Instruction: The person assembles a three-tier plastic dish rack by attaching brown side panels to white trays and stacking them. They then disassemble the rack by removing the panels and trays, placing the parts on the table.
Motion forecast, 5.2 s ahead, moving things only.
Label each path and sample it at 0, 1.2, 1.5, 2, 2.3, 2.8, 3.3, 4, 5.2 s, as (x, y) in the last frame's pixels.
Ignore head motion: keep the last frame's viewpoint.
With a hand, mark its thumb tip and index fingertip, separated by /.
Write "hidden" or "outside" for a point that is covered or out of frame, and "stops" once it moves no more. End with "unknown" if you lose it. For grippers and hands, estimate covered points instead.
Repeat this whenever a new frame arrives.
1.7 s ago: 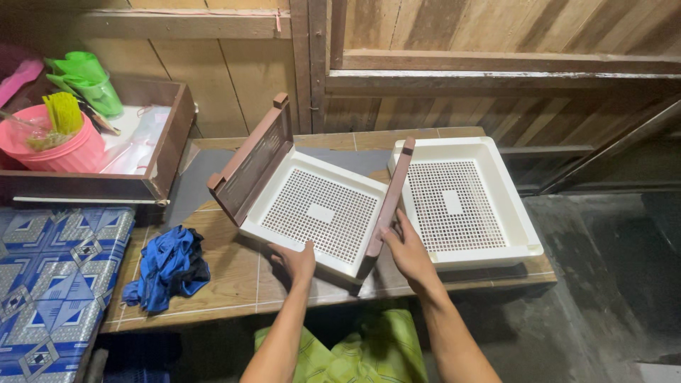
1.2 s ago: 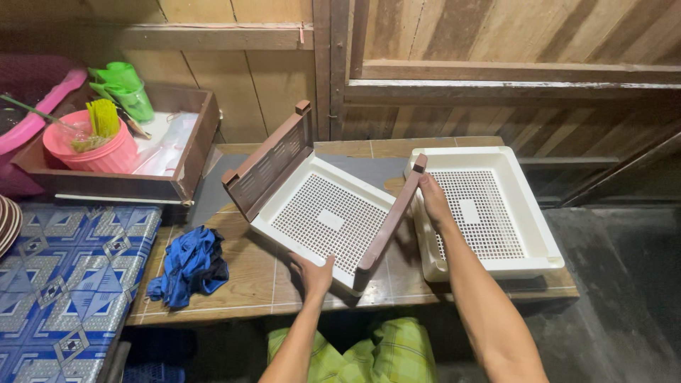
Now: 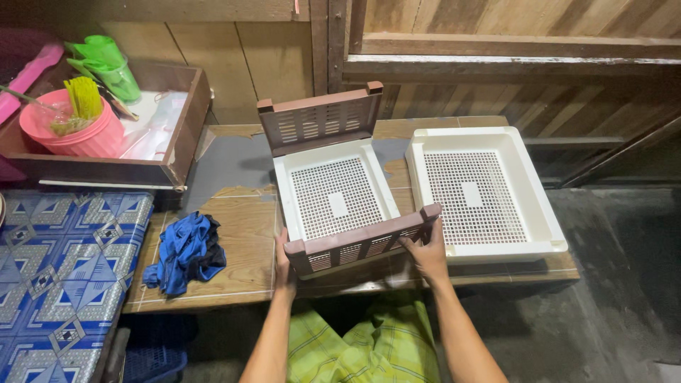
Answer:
brown slotted side panel: (360, 245) (345, 247) (349, 247) (349, 251) (337, 250) (349, 227) (367, 202) (475, 180) (487, 198)
brown slotted side panel: (320, 120) (337, 115) stops
left hand: (275, 236)/(293, 225) (290, 256)/(286, 242) (295, 258)/(287, 243) (291, 257)/(288, 243) (300, 264)/(292, 247) (314, 262)/(291, 239) (338, 230)/(330, 206) (458, 192)/(446, 172) (435, 212)/(422, 201)
right hand: (398, 239)/(420, 214) (389, 250)/(398, 239) (398, 251)/(403, 244) (391, 247)/(445, 211) (328, 238)/(325, 220) (343, 227)/(332, 215) (388, 192)/(383, 174) (499, 184)/(521, 165) (481, 190)/(502, 173)

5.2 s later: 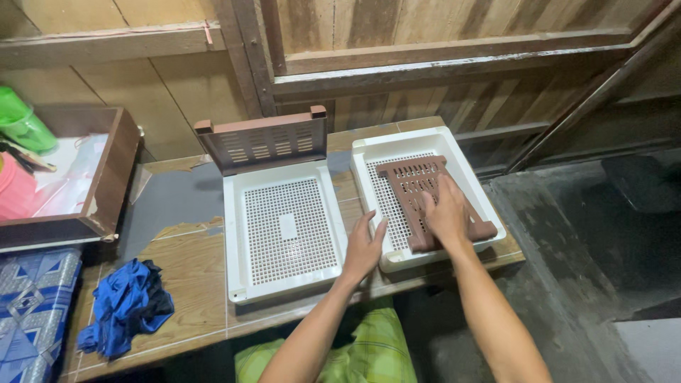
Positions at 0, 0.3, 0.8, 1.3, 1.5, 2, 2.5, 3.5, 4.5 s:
white perforated plastic tray: (286, 228) (288, 229) (279, 237) (274, 241) (275, 243) (266, 243) (270, 237) (277, 234) (279, 232)
brown slotted side panel: (266, 143) (266, 143) (273, 151) (275, 152) (291, 156) (302, 160) (325, 177) (342, 195) (340, 191)
left hand: (385, 225)/(373, 214) (347, 279)/(332, 262) (322, 300)/(319, 282) (293, 284)/(246, 304) (276, 291)/(236, 295) (271, 298)/(225, 295) (231, 285)/(203, 264) (268, 268)/(235, 254) (353, 271)/(344, 233)
right hand: (425, 195)/(441, 175) (343, 244)/(342, 227) (332, 246)/(338, 229) (322, 244)/(332, 220) (316, 258)/(335, 231) (338, 198)/(354, 179) (353, 232)/(364, 224) (348, 256)/(358, 247) (339, 190)/(348, 187)

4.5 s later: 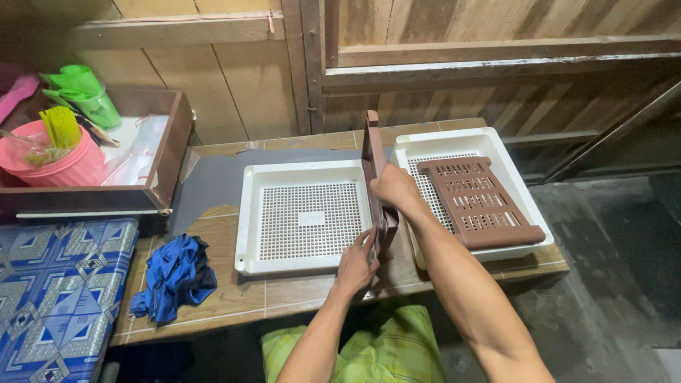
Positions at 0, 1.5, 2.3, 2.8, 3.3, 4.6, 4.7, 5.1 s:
brown slotted side panel: (377, 181) (404, 168) (472, 191) (470, 192) (469, 191) (467, 184) stops
left hand: (377, 263)/(373, 225) (391, 179)/(372, 172) (487, 246)/(448, 205) (488, 243)/(444, 208) (481, 246)/(454, 212) (330, 208)/(312, 197) (280, 212)/(254, 203) (254, 241)/(242, 239)
right hand: (374, 182)/(382, 180) (436, 181)/(444, 169) (495, 199)/(514, 193) (495, 200)/(511, 198) (495, 200)/(513, 202) (422, 211)/(442, 191) (380, 226)/(396, 203) (369, 237)/(385, 215)

